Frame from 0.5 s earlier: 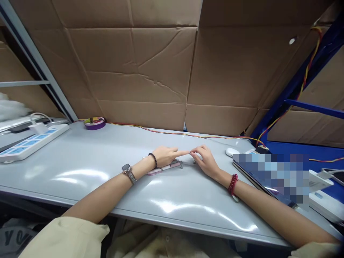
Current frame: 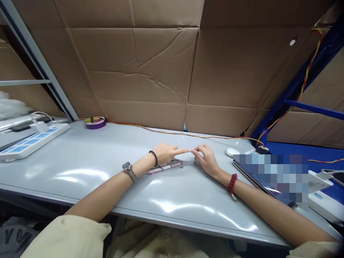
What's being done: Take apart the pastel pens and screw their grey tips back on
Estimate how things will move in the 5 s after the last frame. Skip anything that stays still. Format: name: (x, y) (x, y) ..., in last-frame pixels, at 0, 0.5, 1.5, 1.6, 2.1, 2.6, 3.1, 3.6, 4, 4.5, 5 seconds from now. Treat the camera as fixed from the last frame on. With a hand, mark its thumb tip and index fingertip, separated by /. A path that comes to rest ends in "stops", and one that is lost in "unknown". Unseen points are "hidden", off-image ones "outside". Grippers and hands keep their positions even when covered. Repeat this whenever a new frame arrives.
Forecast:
pastel blue pen: (180, 152) (168, 141) (171, 154) (171, 154) (171, 154) (171, 154) (171, 154) (171, 154) (169, 148) (178, 147) (181, 152)
small grey pen tip: (192, 151) (199, 147) hidden hidden (196, 151) (195, 153) (194, 153) (193, 155) (191, 156) (194, 152) (193, 152)
left hand: (176, 156)/(187, 151) (167, 144)/(175, 140) (172, 149)/(172, 151) (172, 150)/(172, 152) (176, 156)/(174, 157) (176, 157)/(175, 157) (172, 151)/(171, 151) (170, 149)/(168, 151) (170, 146)/(167, 149) (177, 147)/(175, 148) (179, 153)/(177, 153)
right hand: (193, 150)/(193, 155) (200, 146)/(202, 152) (197, 152)/(202, 160) (197, 152)/(202, 160) (198, 148)/(196, 151) (196, 151)/(194, 152) (195, 150)/(195, 155) (192, 157)/(191, 155) (192, 158)/(190, 158) (196, 152)/(194, 151) (195, 153)/(194, 151)

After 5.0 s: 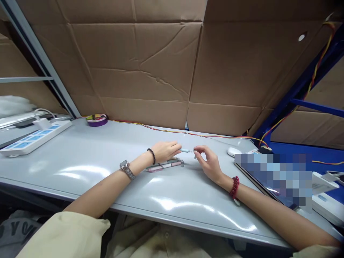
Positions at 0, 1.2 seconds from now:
right hand: (196, 152)/(194, 150) (194, 154)/(192, 159)

